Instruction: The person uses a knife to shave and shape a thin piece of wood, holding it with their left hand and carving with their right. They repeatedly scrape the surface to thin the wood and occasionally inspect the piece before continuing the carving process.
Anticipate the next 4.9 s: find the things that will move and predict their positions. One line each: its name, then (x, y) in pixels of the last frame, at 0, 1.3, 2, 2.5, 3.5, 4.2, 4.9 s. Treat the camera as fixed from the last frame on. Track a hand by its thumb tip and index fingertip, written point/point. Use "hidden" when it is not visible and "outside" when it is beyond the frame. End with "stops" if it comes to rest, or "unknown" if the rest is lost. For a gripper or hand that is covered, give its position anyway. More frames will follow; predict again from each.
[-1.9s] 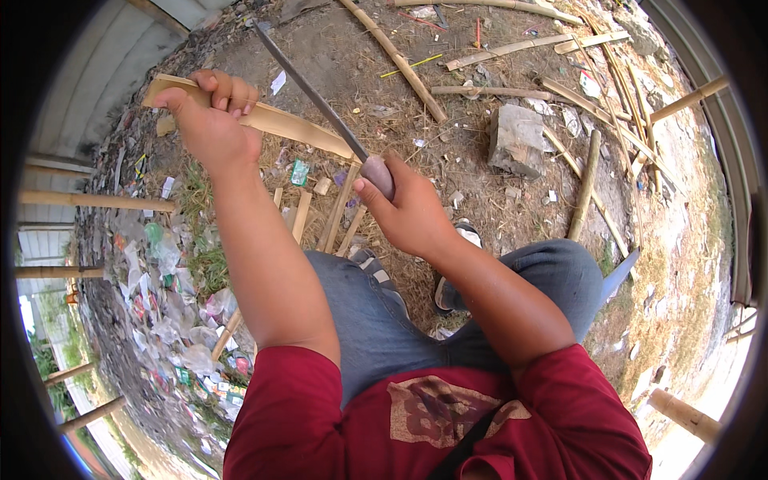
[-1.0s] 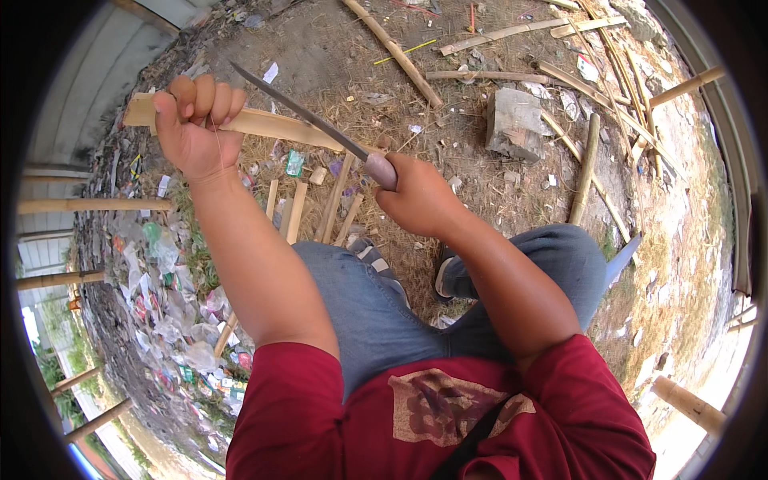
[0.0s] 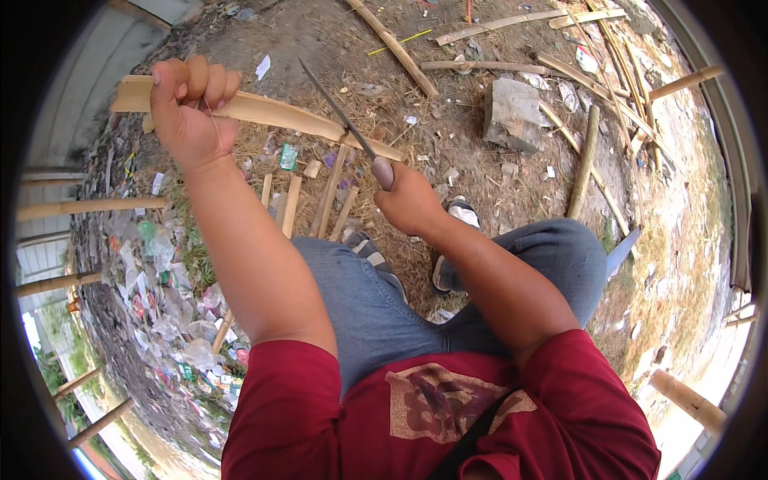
long knife with wooden handle: (352, 128) (339, 151) (355, 150) (338, 95) (568, 93) (534, 156) (542, 118)
thin split bamboo strip: (270, 112) (257, 125) (247, 143) (250, 97) (627, 47) (582, 31) (542, 18)
left hand: (154, 66)/(178, 100) (92, 105)/(154, 103) (112, 126)/(143, 133) (65, 123)/(91, 131) unknown
right hand: (382, 193)/(389, 177) (381, 207)/(386, 197) (387, 205)/(396, 202) (385, 144)/(390, 134) (570, 184)/(576, 178) (537, 204)/(541, 199) (552, 191)/(554, 184)

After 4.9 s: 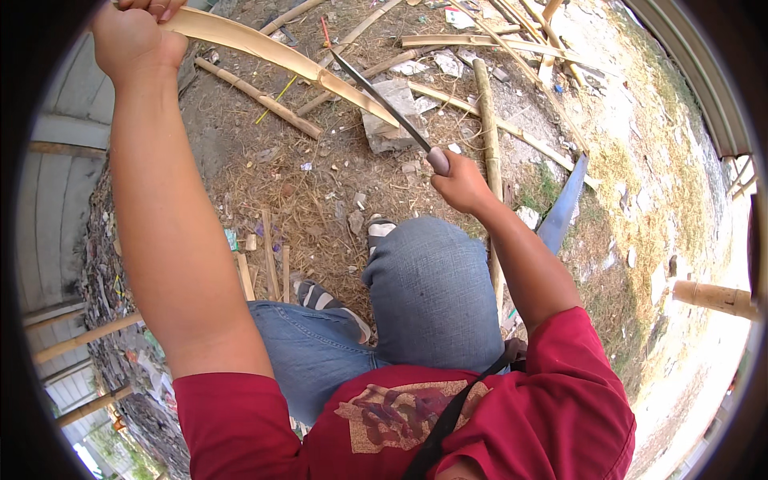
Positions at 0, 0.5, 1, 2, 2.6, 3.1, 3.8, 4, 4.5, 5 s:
long knife with wooden handle: (394, 113) (348, 89) (387, 114) (418, 142) (404, 126) (293, 67) (316, 82) (332, 91) (342, 93) (314, 61)
thin split bamboo strip: (278, 54) (264, 55) (260, 57) (265, 61) (249, 70) (259, 49) (254, 53) (258, 51) (258, 41) (259, 32)
right hand: (436, 176)/(439, 167) (397, 149)/(402, 140) (428, 172)/(429, 162) (444, 196)/(447, 189) (441, 188)/(445, 176) (328, 166)/(346, 148) (353, 178)/(360, 161) (365, 185)/(370, 169) (378, 193)/(388, 180) (353, 170)/(364, 157)

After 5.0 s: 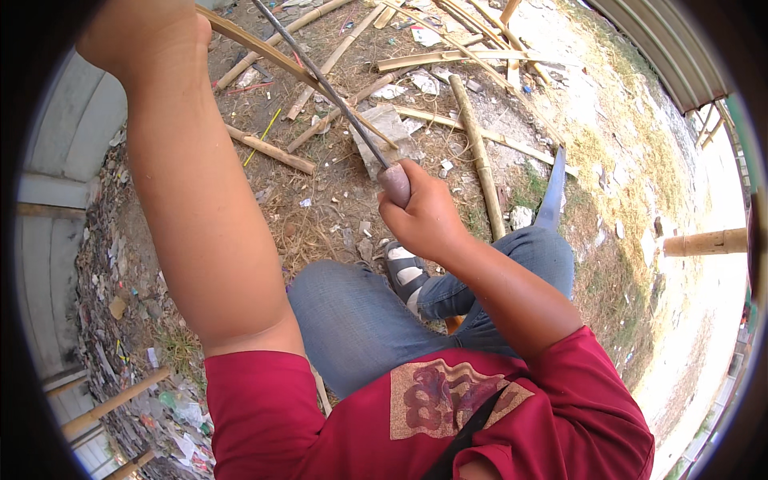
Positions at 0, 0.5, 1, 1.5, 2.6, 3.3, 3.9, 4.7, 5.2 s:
long knife with wooden handle: (334, 95) (341, 91) (333, 113) (375, 143) (344, 120) (270, 111) (265, 107) (368, 139) (370, 151)
thin split bamboo strip: (294, 64) (292, 54) (272, 85) (261, 97) (254, 93) (259, 98) (263, 95) (275, 86) (275, 86)
right hand: (387, 201)/(393, 186) (384, 203)/(388, 184) (374, 206)/(380, 189) (391, 211)/(399, 199) (369, 202)/(375, 191) (338, 209)/(342, 188) (338, 205)/(343, 188) (389, 210)/(394, 198) (380, 220)/(383, 209)

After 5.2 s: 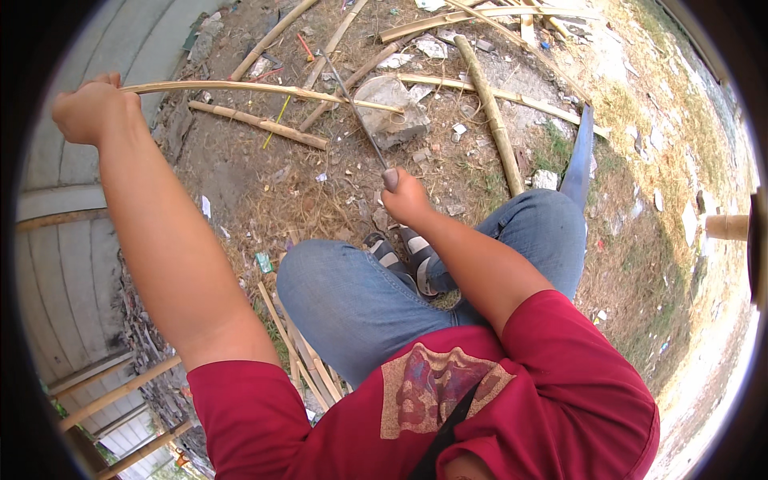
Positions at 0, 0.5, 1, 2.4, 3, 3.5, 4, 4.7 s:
long knife with wooden handle: (362, 124) (312, 109) (394, 114) (362, 122) (270, 99) (279, 107) (356, 117) (357, 125)
thin split bamboo strip: (242, 85) (245, 84) (246, 86) (247, 93) (242, 87) (237, 86) (243, 81) (249, 99)
left hand: (83, 102)/(88, 92) (90, 97)/(82, 97) (81, 98)/(85, 95) (92, 141)/(80, 154) (86, 102)/(90, 97) (83, 104)/(81, 115) (88, 96)/(86, 94) (95, 122)/(97, 119)
right hand: (379, 191)/(383, 179) (372, 179)/(379, 166) (413, 162)/(427, 160) (389, 186)/(399, 175) (343, 169)/(352, 154) (341, 180)/(349, 165) (371, 184)/(382, 174) (388, 193)/(399, 184)

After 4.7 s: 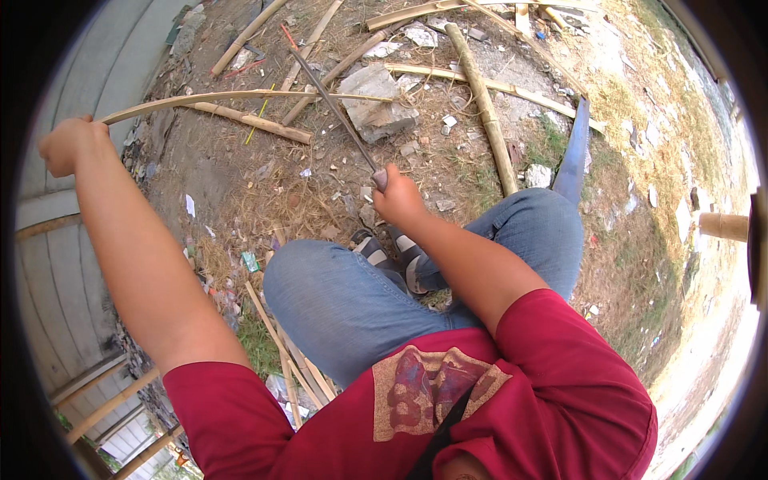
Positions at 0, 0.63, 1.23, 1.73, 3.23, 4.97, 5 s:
long knife with wooden handle: (342, 118) (397, 130) (251, 95) (282, 96) (355, 103) (350, 113) (358, 114)
thin split bamboo strip: (228, 94) (227, 94) (182, 102) (176, 115) (200, 116) (211, 101) (212, 100)
left hand: (69, 132)/(71, 129) (54, 139)/(70, 129) unknown
right hand: (376, 189)/(387, 180) (399, 191)/(410, 185) (319, 174)/(326, 157) (342, 179)/(349, 162) (381, 173)/(386, 163) (386, 180)/(395, 167) (387, 180)/(397, 167)

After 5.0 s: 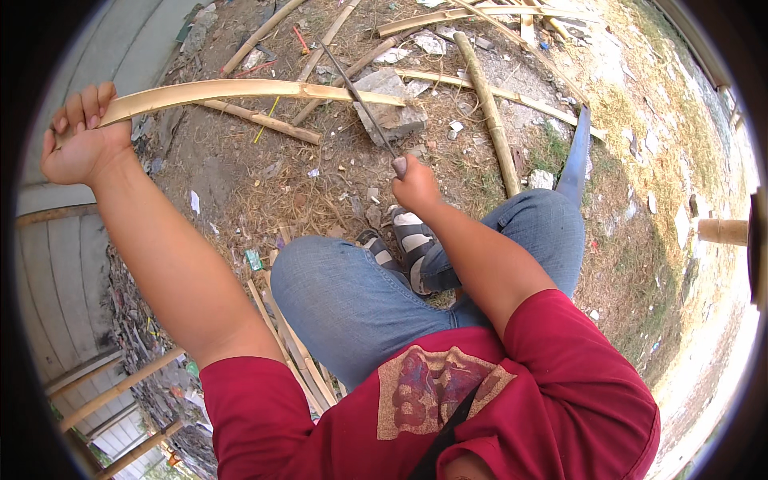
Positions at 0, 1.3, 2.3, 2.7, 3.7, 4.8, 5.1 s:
long knife with wooden handle: (370, 115) (361, 51) outside hidden (485, 83) (366, 92) (287, 102)
thin split bamboo strip: (234, 88) (216, 119) (245, 31) (344, 4) (204, 137) (231, 124) (229, 125)
left hand: (55, 128)/(64, 128) (56, 172)/(75, 164) (113, 201)/(138, 158) (360, 137)/(404, 158) (92, 224)/(122, 161) (105, 191)/(152, 132) (105, 194)/(149, 139)
right hand: (396, 180)/(405, 169) (359, 112)/(378, 115) (234, 35)/outside unknown

